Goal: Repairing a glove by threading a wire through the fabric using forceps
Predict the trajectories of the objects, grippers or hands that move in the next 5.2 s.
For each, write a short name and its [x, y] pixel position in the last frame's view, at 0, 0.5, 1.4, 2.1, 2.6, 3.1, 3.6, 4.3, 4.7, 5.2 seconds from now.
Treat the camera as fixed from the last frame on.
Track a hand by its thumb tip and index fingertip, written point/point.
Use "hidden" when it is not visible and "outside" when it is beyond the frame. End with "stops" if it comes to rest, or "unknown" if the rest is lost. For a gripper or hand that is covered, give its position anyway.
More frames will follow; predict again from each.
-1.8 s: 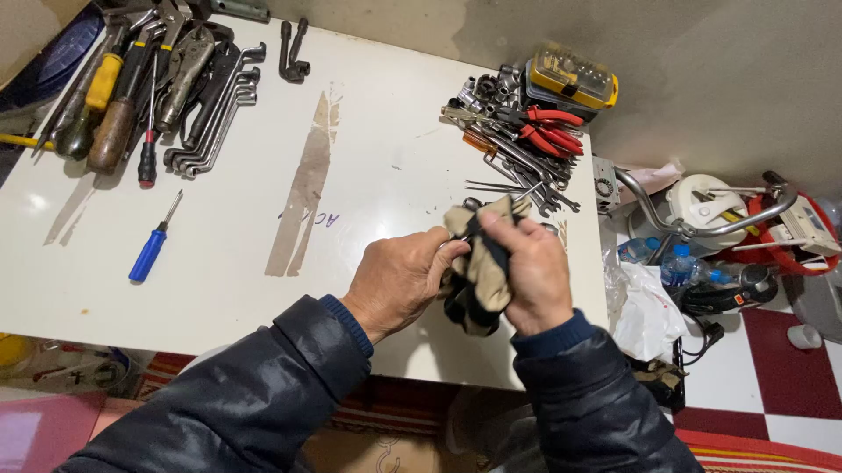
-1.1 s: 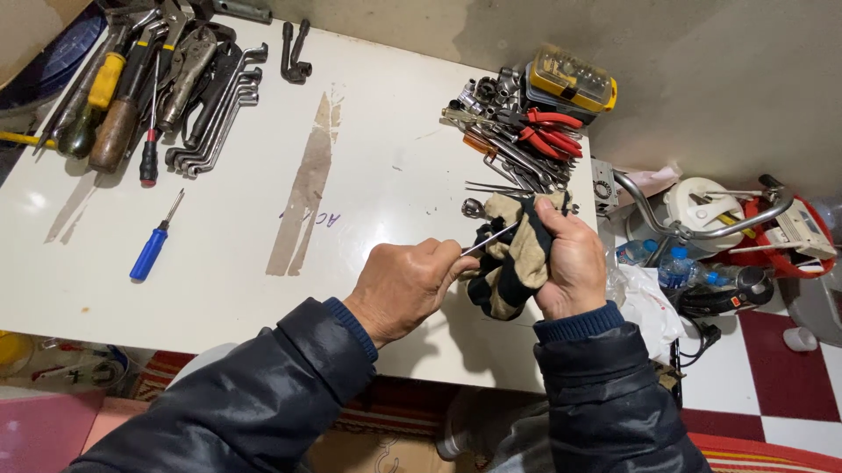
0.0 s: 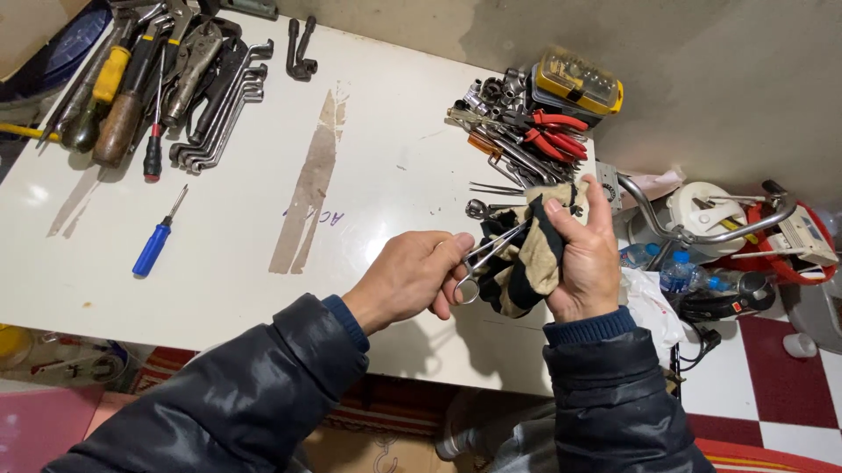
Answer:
steel ring-handled forceps: [505, 240] [501, 236] [495, 240] [494, 233] [497, 235] [494, 235] [495, 239] [484, 223] [492, 195] [485, 193]
beige and black striped fabric glove: [529, 251] [514, 260] [507, 261] [510, 255] [513, 258] [506, 259] [505, 261] [494, 272] [474, 282] [489, 284]
left hand: [468, 235]/[465, 278] [465, 233]/[461, 274] [468, 228]/[472, 272] [455, 229]/[462, 265] [457, 231]/[461, 267] [457, 231]/[461, 267] [461, 231]/[465, 266] [461, 225]/[460, 259] [454, 213]/[457, 241] [458, 245]/[468, 249]
right hand: [551, 205]/[580, 178] [526, 204]/[518, 202] [520, 208]/[519, 193] [532, 202]/[530, 185] [533, 206]/[530, 188] [528, 207]/[527, 191] [523, 210]/[523, 195] [482, 226]/[488, 207] [459, 259]/[461, 228] [474, 249]/[472, 230]

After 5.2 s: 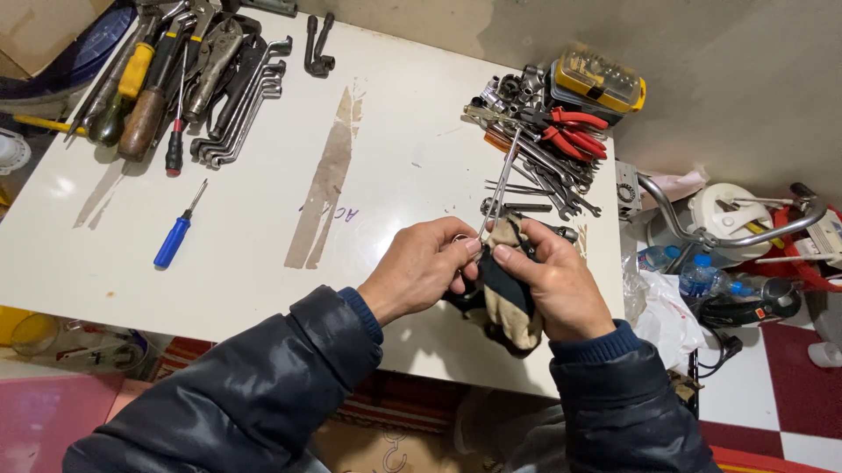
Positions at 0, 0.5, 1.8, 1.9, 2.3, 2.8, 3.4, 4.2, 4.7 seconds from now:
steel ring-handled forceps: [500, 192] [495, 184] [468, 236] [470, 239] [456, 232] [458, 226] [477, 225] [489, 260] [488, 261]
beige and black striped fabric glove: [503, 284] [535, 281] [502, 292] [509, 291] [525, 293] [540, 291] [547, 263] [548, 263] [511, 276]
left hand: [472, 244]/[481, 248] [446, 230]/[457, 237] [451, 244]/[461, 241] [459, 244]/[465, 237] [455, 212]/[459, 233] [459, 191]/[464, 223] [452, 196]/[478, 227] [473, 267]/[494, 263] [493, 277]/[505, 261]
right hand: [488, 248]/[486, 228] [533, 237]/[540, 219] [487, 289]/[488, 259] [489, 283]/[491, 254] [500, 296]/[503, 263] [521, 259]/[529, 251] [558, 216]/[568, 211] [569, 207]/[575, 203] [513, 233]/[525, 219]

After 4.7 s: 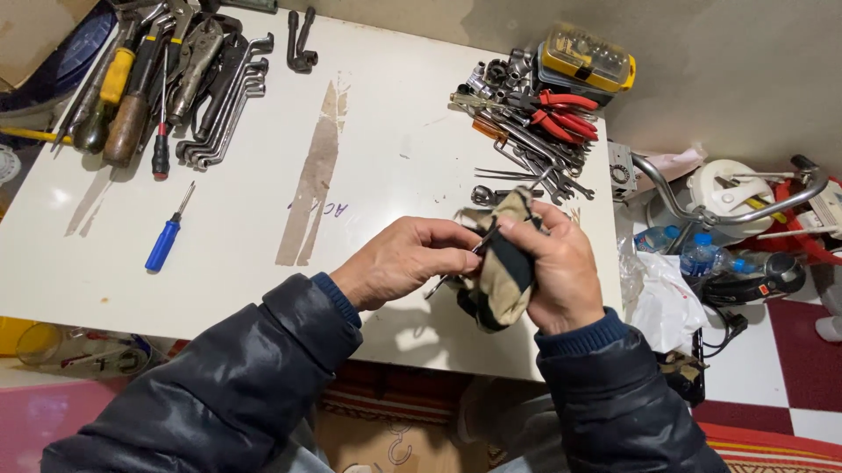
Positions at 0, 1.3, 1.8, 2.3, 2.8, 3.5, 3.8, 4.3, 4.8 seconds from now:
steel ring-handled forceps: [476, 248] [483, 248] [485, 250] [482, 245] [483, 245] [477, 251] [468, 243] [454, 246] [443, 281]
beige and black striped fabric glove: [500, 263] [525, 250] [530, 249] [525, 245] [526, 245] [514, 255] [516, 262] [536, 252] [523, 301]
left hand: [480, 265]/[493, 248] [480, 257]/[495, 250] [478, 251]/[501, 256] [475, 243]/[496, 258] [477, 243]/[491, 262] [480, 248]/[488, 263] [478, 236]/[480, 251] [453, 245]/[459, 253] [434, 280]/[441, 280]
right hand: [500, 219]/[513, 205] [529, 206]/[554, 186] [539, 208]/[560, 184] [526, 210]/[550, 182] [539, 203]/[559, 183] [509, 218]/[532, 195] [506, 234]/[523, 206] [529, 223]/[534, 198] [505, 288]/[488, 268]

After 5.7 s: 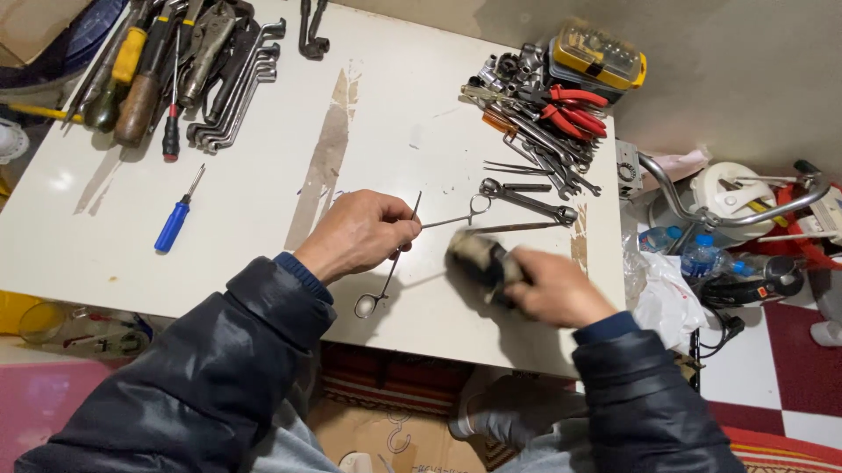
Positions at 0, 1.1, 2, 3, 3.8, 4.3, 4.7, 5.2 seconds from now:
steel ring-handled forceps: [413, 230] [443, 251] [421, 253] [440, 251] [461, 264] [451, 258] [458, 261] [464, 239]
beige and black striped fabric glove: [483, 265] [516, 236] [469, 282] [525, 225] [555, 206] [530, 218] [552, 214] [505, 214]
left hand: [412, 232]/[416, 239] [441, 252]/[445, 254] [419, 256]/[421, 255] [449, 257]/[447, 251] [471, 261]/[466, 272] [465, 258]/[460, 259] [470, 260]/[463, 264] [472, 227]/[473, 227]
right hand: [508, 291]/[513, 276] [510, 248]/[515, 236] [484, 295]/[482, 288] [520, 234]/[523, 216] [564, 197]/[554, 171] [508, 233]/[525, 223] [548, 211]/[555, 197] [497, 229]/[484, 208]

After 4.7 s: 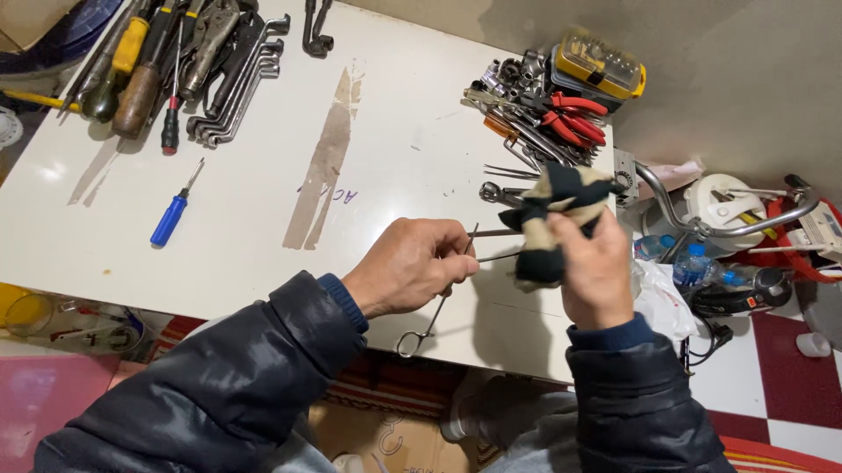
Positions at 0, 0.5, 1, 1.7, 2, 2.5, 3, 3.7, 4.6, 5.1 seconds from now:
steel ring-handled forceps: [462, 263] [468, 241] [482, 250] [491, 206] [486, 205] [424, 167] [443, 179] [426, 216] [434, 222] [425, 228]
beige and black striped fabric glove: [555, 219] [511, 218] [516, 214] [496, 244] [497, 262] [532, 237] [533, 236] [508, 263] [543, 232] [512, 264]
left hand: [473, 263]/[466, 266] [477, 229]/[477, 230] [499, 229]/[490, 243] [484, 205]/[480, 200] [489, 201]/[487, 199] [427, 157]/[426, 165] [449, 172]/[443, 181] [434, 218]/[429, 223] [445, 223]/[441, 231] [433, 233]/[428, 238]
right hand: [552, 216]/[559, 203] [501, 233]/[489, 211] [504, 223]/[506, 197] [470, 274]/[469, 258] [493, 264]/[479, 240] [538, 228]/[523, 217] [512, 238]/[513, 226] [485, 284]/[487, 273] [526, 240]/[528, 234] [493, 275]/[489, 274]

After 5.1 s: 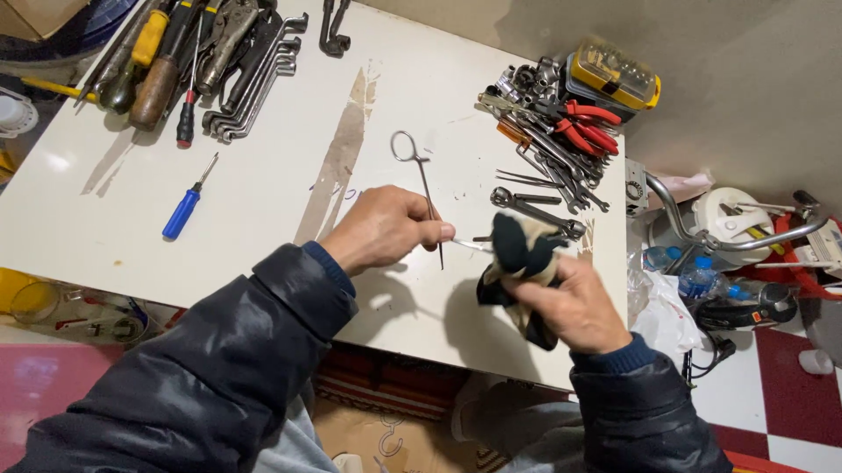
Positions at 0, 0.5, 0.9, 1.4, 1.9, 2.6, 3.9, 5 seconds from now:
steel ring-handled forceps: [438, 231] [446, 231] [439, 204] [489, 223] [482, 218] [462, 186] [457, 208] [444, 229]
beige and black striped fabric glove: [524, 271] [556, 242] [560, 243] [496, 247] [492, 242] [497, 237] [567, 219] [514, 267]
left hand: [446, 237]/[440, 241] [460, 232]/[458, 236] [450, 196]/[444, 208] [500, 214]/[491, 230] [487, 210]/[481, 225] [462, 176]/[459, 194] [471, 203]/[466, 216] [460, 235]/[458, 238]
right hand: [504, 280]/[501, 279] [525, 259]/[532, 250] [546, 245]/[546, 234] [485, 273]/[488, 266] [509, 252]/[509, 245] [555, 233]/[553, 227] [582, 222]/[593, 189] [528, 261]/[521, 249]

